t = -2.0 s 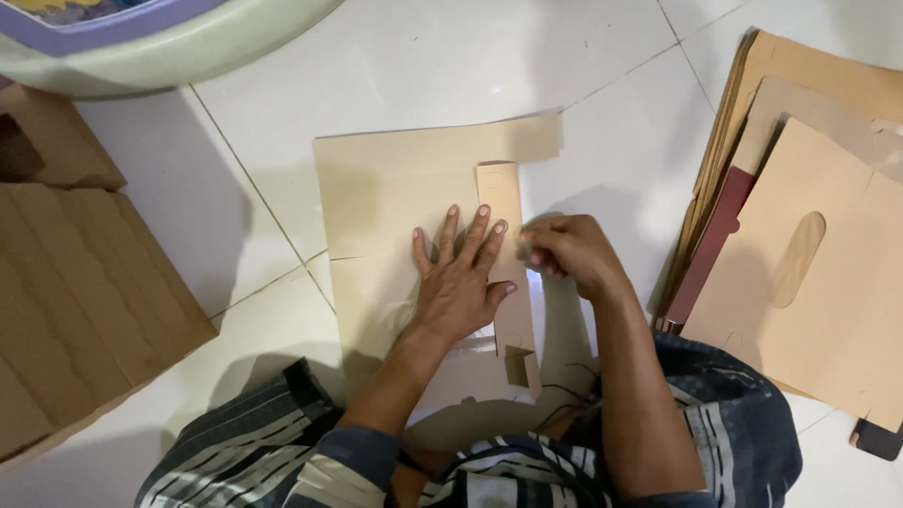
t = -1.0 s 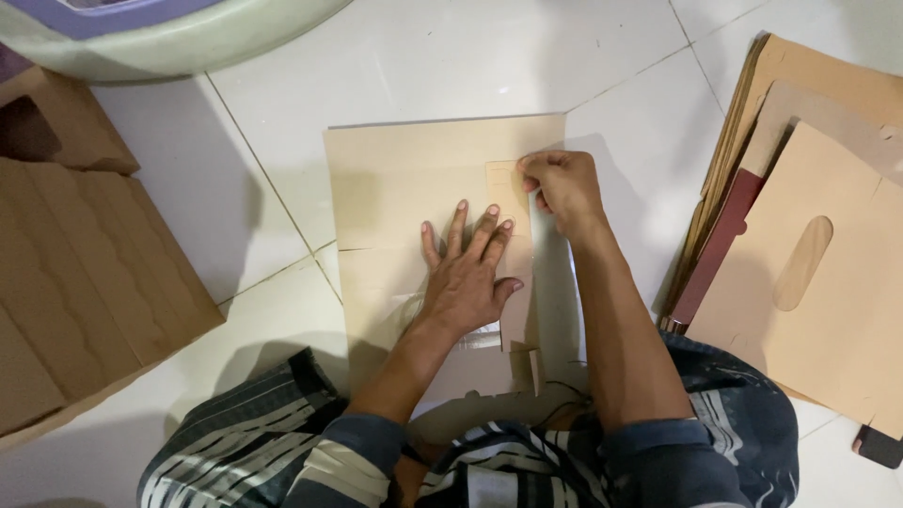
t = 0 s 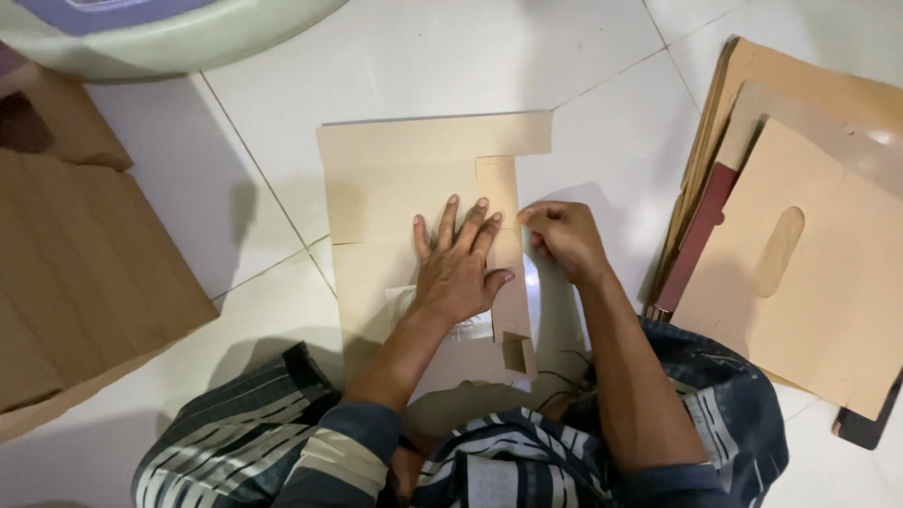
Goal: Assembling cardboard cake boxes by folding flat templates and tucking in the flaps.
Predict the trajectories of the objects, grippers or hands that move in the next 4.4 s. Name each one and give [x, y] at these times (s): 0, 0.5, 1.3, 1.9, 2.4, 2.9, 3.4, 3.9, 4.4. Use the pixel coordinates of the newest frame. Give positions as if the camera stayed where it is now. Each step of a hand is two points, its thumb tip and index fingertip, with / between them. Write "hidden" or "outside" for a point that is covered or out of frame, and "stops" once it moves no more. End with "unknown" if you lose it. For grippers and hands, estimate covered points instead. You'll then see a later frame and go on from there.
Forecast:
left hand: [510, 273]/[496, 216] [508, 272]/[496, 214] [502, 273]/[495, 220] [509, 271]/[494, 219] [489, 247]/[483, 218] [485, 204]/[482, 157] stops
right hand: [530, 218]/[521, 218] [530, 223]/[519, 225] [506, 150]/[537, 120] [486, 196]/[501, 146] [492, 188]/[493, 143] [510, 166]/[517, 140] [508, 142]/[506, 145] [505, 111]/[500, 116] [506, 109]/[501, 114]

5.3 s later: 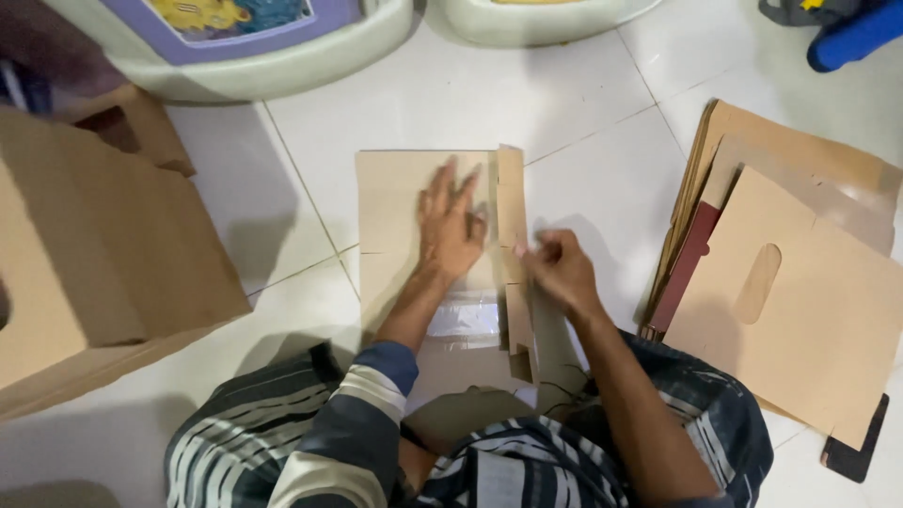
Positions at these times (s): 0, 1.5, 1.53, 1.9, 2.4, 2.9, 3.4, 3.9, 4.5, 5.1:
tan cardboard cake box template with oval window: [442, 268] [487, 224] [486, 225] [489, 222] [488, 221] [490, 220] [487, 220] [487, 221] [495, 222] [473, 201]
left hand: [481, 219]/[477, 171] [448, 279]/[444, 287] [448, 279]/[443, 288] [450, 287]/[435, 287] [479, 290]/[456, 235] [478, 288]/[459, 237] [476, 292]/[455, 233] [466, 281]/[457, 237] [509, 300]/[523, 259] [496, 294]/[505, 260]
right hand: [520, 256]/[539, 240] [470, 337]/[486, 307] [472, 335]/[486, 307] [504, 299]/[507, 297] [506, 293]/[513, 284] [505, 308]/[496, 311] [515, 331]/[512, 333] [513, 333]/[513, 337] [526, 370]/[554, 347] [515, 364]/[526, 321]

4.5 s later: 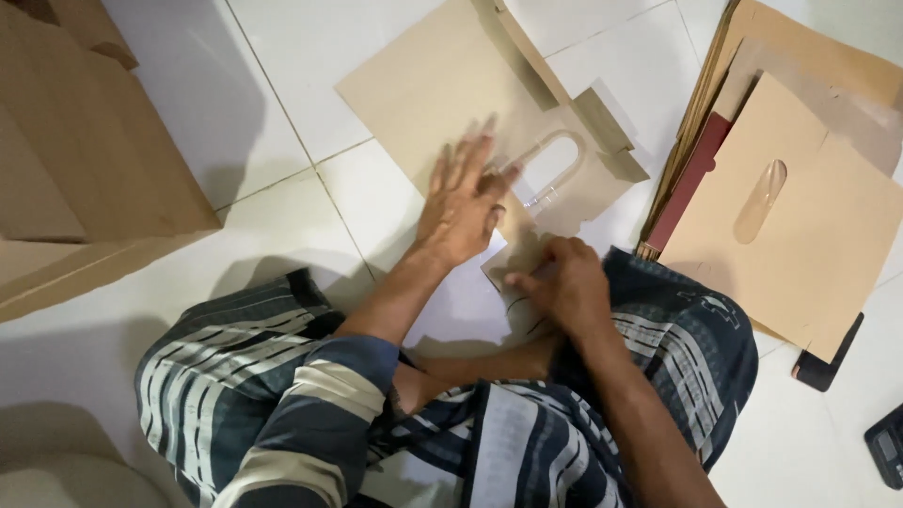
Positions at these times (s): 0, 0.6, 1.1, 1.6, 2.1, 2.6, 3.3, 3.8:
tan cardboard cake box template with oval window: [491, 127] [468, 105] [463, 103] [458, 101] [458, 101] [457, 104] stops
left hand: [501, 214]/[518, 169] [488, 208]/[499, 174] [483, 198]/[494, 168] [501, 207]/[494, 168] stops
right hand: [514, 285]/[544, 264] [503, 280]/[517, 237] [496, 263]/[505, 231] [537, 206]/[540, 214] [541, 215]/[544, 218] [539, 208]/[548, 204] [527, 229]/[518, 226] [544, 239]/[538, 236]

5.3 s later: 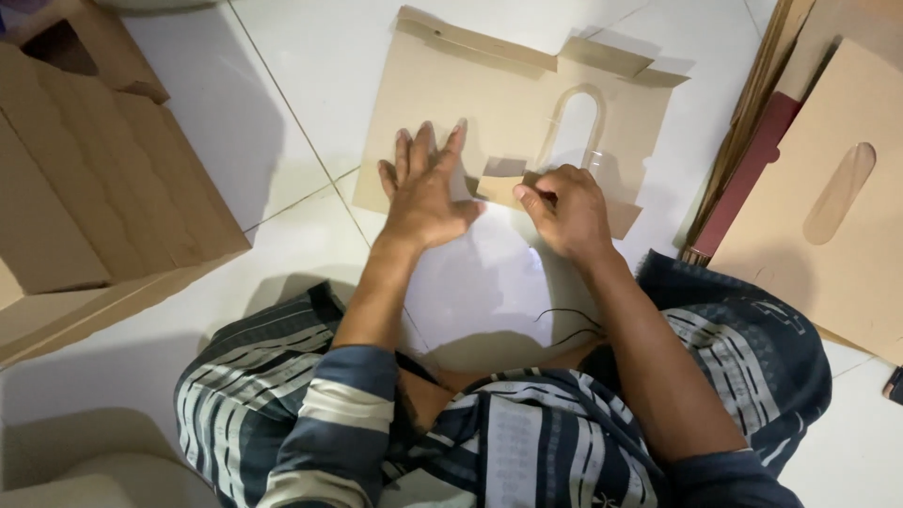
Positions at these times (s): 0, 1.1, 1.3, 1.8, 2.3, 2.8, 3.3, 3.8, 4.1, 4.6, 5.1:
tan cardboard cake box template with oval window: [519, 133] [520, 132] [520, 131] [522, 134] [521, 132] [518, 135] [525, 139] [532, 127] [531, 122] [549, 123] [545, 125]
left hand: [478, 210]/[458, 132] [479, 189]/[469, 135] [482, 187]/[465, 132] [481, 178]/[470, 135] [477, 175]/[469, 135] [437, 157]/[407, 119] [396, 166]/[377, 144] [394, 175]/[385, 152] [394, 182]/[374, 153] [460, 169]/[406, 109] [494, 182]/[486, 135]
right hand: [521, 193]/[537, 199] [517, 206]/[530, 195] [519, 206]/[526, 197] [517, 206]/[512, 210] [498, 200]/[497, 200] [521, 209]/[519, 206] [462, 270]/[465, 204] [470, 207]/[467, 200] [479, 185]/[489, 197] [490, 171]/[504, 170] [511, 187]/[520, 157]

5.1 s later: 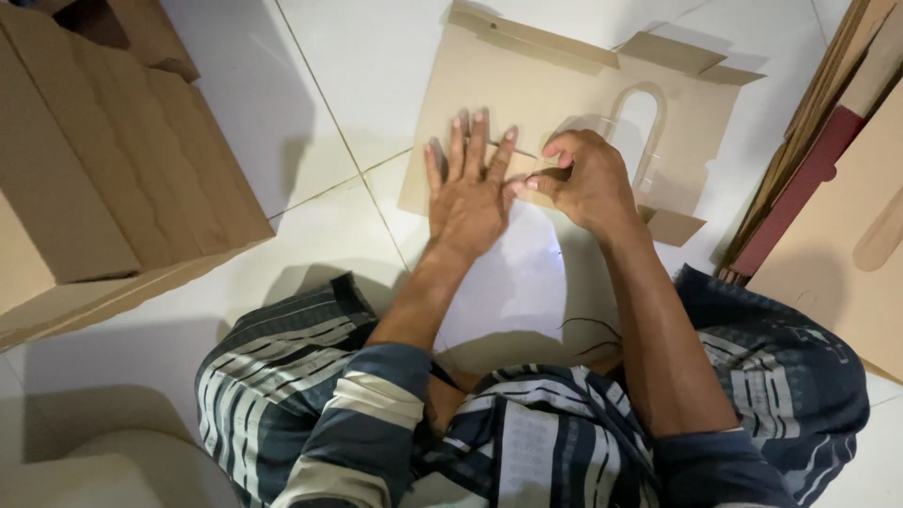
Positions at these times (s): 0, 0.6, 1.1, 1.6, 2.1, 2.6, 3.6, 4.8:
tan cardboard cake box template with oval window: [576, 124] [576, 121] [570, 120] [572, 112] [574, 117] [578, 121] [579, 124] [600, 153]
left hand: [519, 180]/[514, 132] [527, 188]/[535, 148] [457, 162]/[445, 102] [447, 150]/[433, 93] [448, 150]/[436, 94] [448, 154]/[436, 97] [445, 152]/[435, 99] [445, 227]/[443, 193]
right hand: [536, 186]/[547, 156] [547, 183]/[554, 160] [550, 191]/[529, 191] [518, 184]/[505, 190] [486, 163]/[472, 170] [525, 171]/[515, 182] [537, 181]/[523, 192] [487, 276]/[492, 243]

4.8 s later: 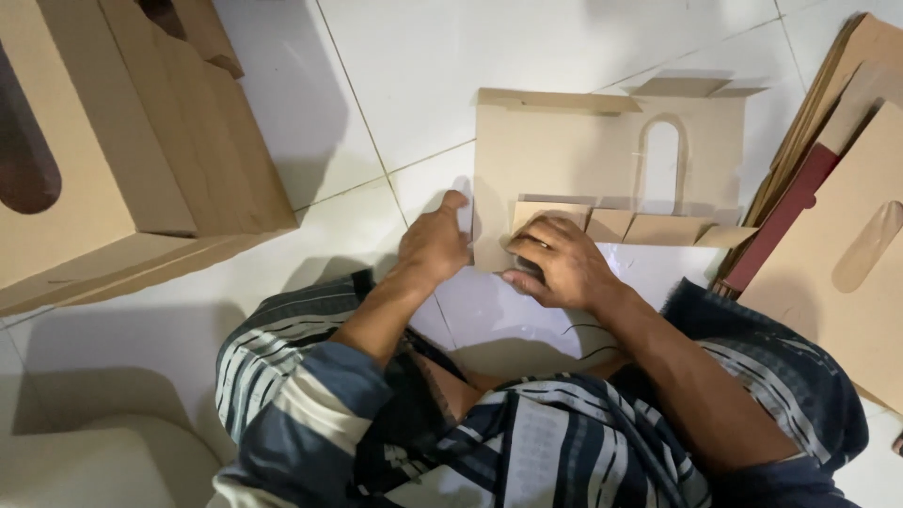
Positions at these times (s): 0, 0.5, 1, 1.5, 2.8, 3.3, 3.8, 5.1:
tan cardboard cake box template with oval window: [610, 169] [615, 162] [617, 159] [616, 157] [624, 157] [624, 152] [622, 151] [615, 156]
left hand: [460, 233]/[459, 203] [492, 213]/[475, 202] [489, 212]/[482, 185] [490, 210]/[492, 194] [484, 196]/[508, 181] [484, 200]/[512, 167] [479, 190]/[508, 169] [484, 165]/[474, 155]
right hand: [502, 279]/[507, 249] [521, 217]/[526, 218] [517, 224]/[531, 212] [516, 226]/[526, 211] [513, 217]/[507, 225] [487, 215]/[485, 224] [514, 215]/[509, 228] [568, 214]/[565, 172]

